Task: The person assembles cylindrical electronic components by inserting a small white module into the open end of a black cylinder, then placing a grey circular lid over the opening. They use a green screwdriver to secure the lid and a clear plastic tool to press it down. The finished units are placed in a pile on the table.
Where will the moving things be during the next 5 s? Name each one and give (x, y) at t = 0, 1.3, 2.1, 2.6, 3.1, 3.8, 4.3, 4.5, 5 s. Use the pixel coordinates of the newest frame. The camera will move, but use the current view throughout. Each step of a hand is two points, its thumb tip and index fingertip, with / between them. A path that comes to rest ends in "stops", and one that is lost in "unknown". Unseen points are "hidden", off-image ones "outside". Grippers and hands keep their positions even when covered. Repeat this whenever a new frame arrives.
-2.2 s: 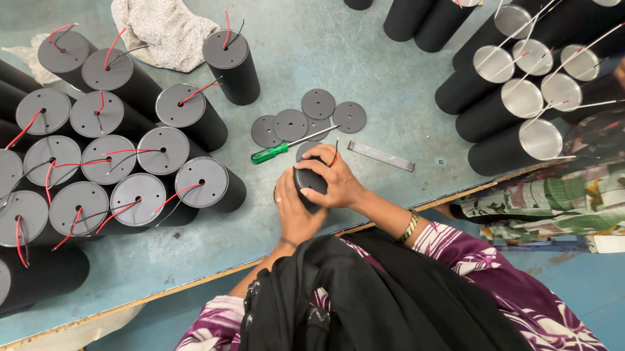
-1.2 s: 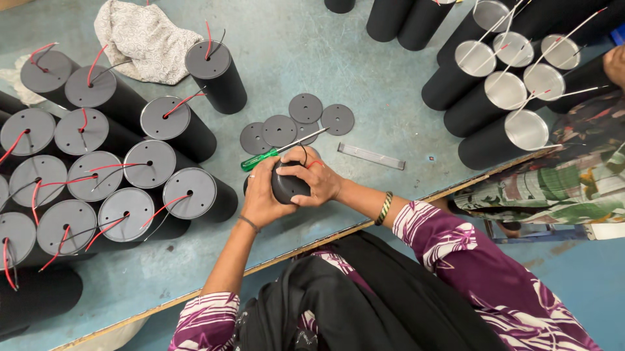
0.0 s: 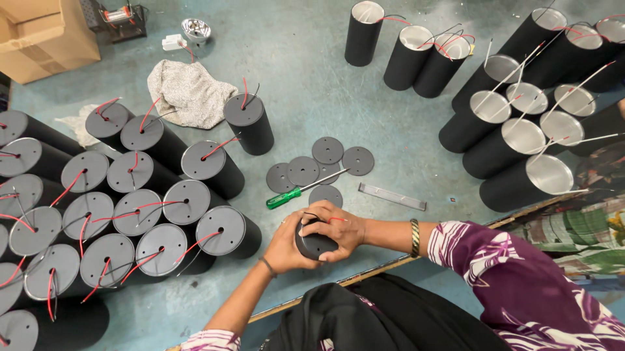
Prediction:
black cylinder with wires: (314, 237) (294, 225) (318, 203) (320, 197) (322, 199) (319, 200) (322, 205) (321, 210) (317, 223)
grey circular lid: (317, 235) (298, 218) (319, 199) (321, 192) (324, 193) (323, 193) (330, 197) (336, 201) (345, 210)
flat silvery bar tool: (393, 197) (391, 199) (334, 164) (323, 173) (327, 181) (330, 185) (336, 194) (345, 198) (352, 198)
left hand: (319, 263)/(311, 212) (321, 243)/(290, 202) (321, 237)/(308, 185) (319, 230)/(304, 177) (320, 228)/(310, 176) (321, 227)/(312, 175) (332, 230)/(315, 182) (340, 234)/(318, 187) (344, 237)/(321, 196)
right hand: (324, 260)/(305, 233) (397, 218)/(403, 195) (350, 179)/(339, 169) (338, 190)/(328, 179) (334, 194)/(323, 182) (335, 195)/(324, 185) (334, 208)/(338, 190) (337, 212)/(345, 194) (343, 206)/(351, 199)

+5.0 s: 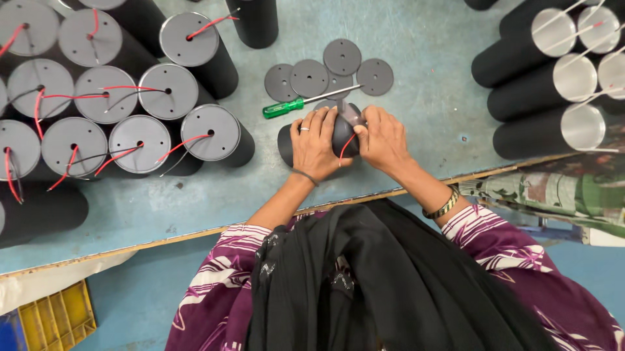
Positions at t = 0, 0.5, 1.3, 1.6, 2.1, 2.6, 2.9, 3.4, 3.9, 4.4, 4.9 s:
black cylinder with wires: (314, 140) (316, 146) (198, 187) (188, 187) (252, 86) stops
grey circular lid: (348, 132) (359, 138) (210, 166) (194, 169) (236, 79) stops
flat silvery bar tool: (355, 120) (362, 122) (380, 113) (385, 104) outside stops
black cylinder with wires: hidden hidden hidden hidden hidden hidden outside (372, 77) (382, 70) stops
grey circular lid: (375, 77) (375, 77) (375, 77) (375, 77) (375, 77) (375, 77) (375, 77) (375, 77) outside outside (429, 7)
left hand: (348, 159)/(333, 109) (349, 168)/(340, 120) (230, 187)/(163, 192) (216, 193)/(144, 188) (229, 217)/(205, 209) (336, 145)/(319, 141) (408, 12)/(401, 4) outside outside outside outside
right hand: (355, 125)/(365, 118) (361, 129)/(366, 125) (376, 118)/(375, 120) (381, 114)/(386, 110) outside unknown

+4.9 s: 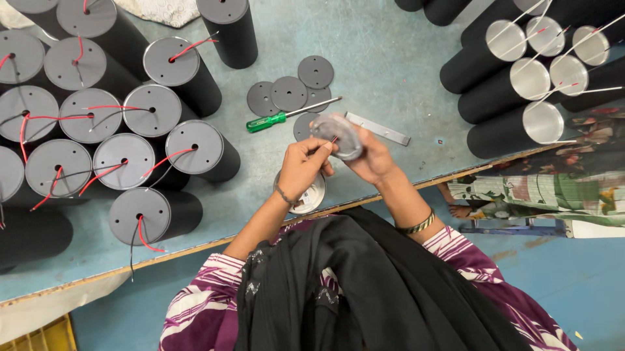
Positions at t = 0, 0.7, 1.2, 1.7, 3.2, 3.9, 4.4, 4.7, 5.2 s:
black cylinder with wires: (303, 191) (303, 191) (260, 189) (298, 154) (308, 172) (333, 152) (338, 180) (346, 142) (337, 177)
grey circular lid: (337, 137) (273, 161) (266, 170) (302, 150) (316, 156) (340, 149) (343, 178) (357, 143) (344, 177)
left hand: (328, 147)/(336, 150) (290, 169)/(283, 167) (289, 196)/(276, 162) (317, 173)/(313, 122) (331, 199)/(312, 146) (351, 170)/(354, 115) (358, 201)/(358, 140) (370, 166)/(374, 111) (367, 194)/(374, 137)
right hand: (366, 130)/(328, 117) (300, 151)/(287, 151) (277, 197)/(270, 177) (312, 157)/(313, 132) (328, 158)/(330, 132) (355, 156)/(360, 127) (369, 174)/(374, 147) (381, 140)/(390, 118) (370, 182)/(376, 153)

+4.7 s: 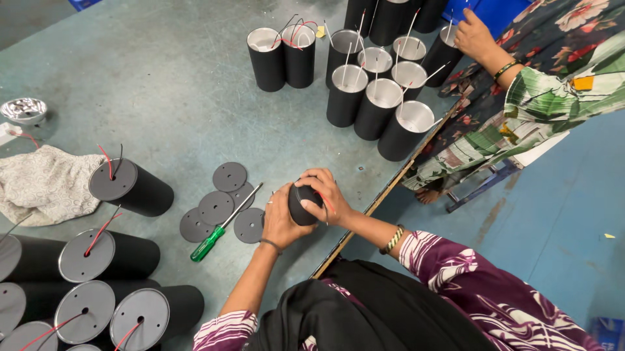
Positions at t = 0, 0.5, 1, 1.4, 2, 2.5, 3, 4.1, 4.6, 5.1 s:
flat silvery bar tool: (303, 189) (303, 189) (303, 189) (303, 189) (320, 157) (314, 185) (315, 192) (333, 232) (337, 215) (335, 196)
black cylinder with wires: (300, 207) (310, 237) (307, 234) (307, 226) (295, 215) (309, 220) (304, 222) (304, 237) (306, 235) (312, 209)
grey circular lid: (307, 203) (314, 236) (328, 230) (312, 219) (301, 207) (322, 206) (318, 210) (327, 231) (329, 226) (326, 202)
left hand: (315, 227)/(289, 184) (322, 255)/(298, 206) (329, 241)/(311, 200) (320, 239)/(287, 203) (305, 230)/(271, 189) (322, 235)/(292, 192) (320, 236)/(288, 194) (312, 253)/(306, 212) (325, 251)/(307, 210) (323, 236)/(311, 187)
right hand: (303, 207)/(300, 185) (314, 247)/(304, 220) (321, 228)/(317, 214) (324, 210)/(321, 182) (321, 156)/(317, 158) (323, 196)/(319, 184) (323, 212)/(314, 192) (329, 236)/(330, 224) (329, 219)/(328, 192) (336, 210)/(329, 201)

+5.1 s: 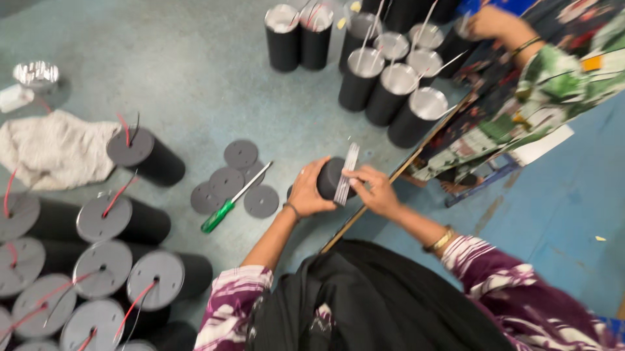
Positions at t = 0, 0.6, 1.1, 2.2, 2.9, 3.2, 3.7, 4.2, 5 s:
flat silvery bar tool: (347, 174) (354, 179) (329, 181) (351, 127) (334, 128) stops
black cylinder with wires: (323, 185) (325, 186) (323, 184) (206, 132) (159, 152) stops
grey circular lid: (338, 178) (344, 178) (329, 176) (199, 122) (142, 139) stops
black cylinder with wires: (283, 39) (283, 39) (283, 39) (283, 39) outside outside (306, 179) (286, 252) (283, 220)
left hand: (338, 205)/(329, 157) (345, 205)/(324, 158) (331, 203)/(306, 160) (231, 113)/(184, 109) (214, 88)/(161, 95) (284, 149)/(264, 147) (270, 171)/(270, 171) (267, 237)/(264, 224) (236, 218)/(248, 215)
right hand: (353, 180)/(346, 172) (348, 161)/(349, 143) (332, 181)/(327, 162) (348, 123)/(343, 107) (293, 2)/outside outside (318, 166)/(318, 167) (269, 181)/(265, 168) (262, 172)/(251, 185)

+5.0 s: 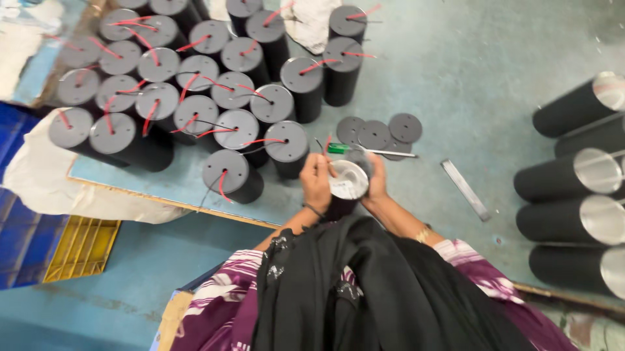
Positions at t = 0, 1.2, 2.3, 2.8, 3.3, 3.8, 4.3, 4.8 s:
black cylinder with wires: (345, 189) (391, 196) (391, 196) (393, 196) (437, 190) (491, 175) (492, 170) (494, 192)
grey circular lid: (357, 163) (383, 161) (309, 172) (332, 168) (355, 182) (358, 181) (361, 186) (364, 199)
left hand: (323, 156)/(331, 163) (388, 167)/(390, 170) (314, 184)/(316, 161) (353, 205)/(357, 170) (368, 208)/(378, 164) (378, 200)/(391, 157) (381, 201)/(395, 159) (382, 213)/(399, 170)
right hand: (371, 149)/(355, 149) (425, 160)/(400, 139) (316, 183)/(314, 169) (337, 181)/(337, 157) (375, 184)/(381, 156) (381, 193)/(394, 163) (383, 193)/(397, 165) (392, 215)/(397, 186)

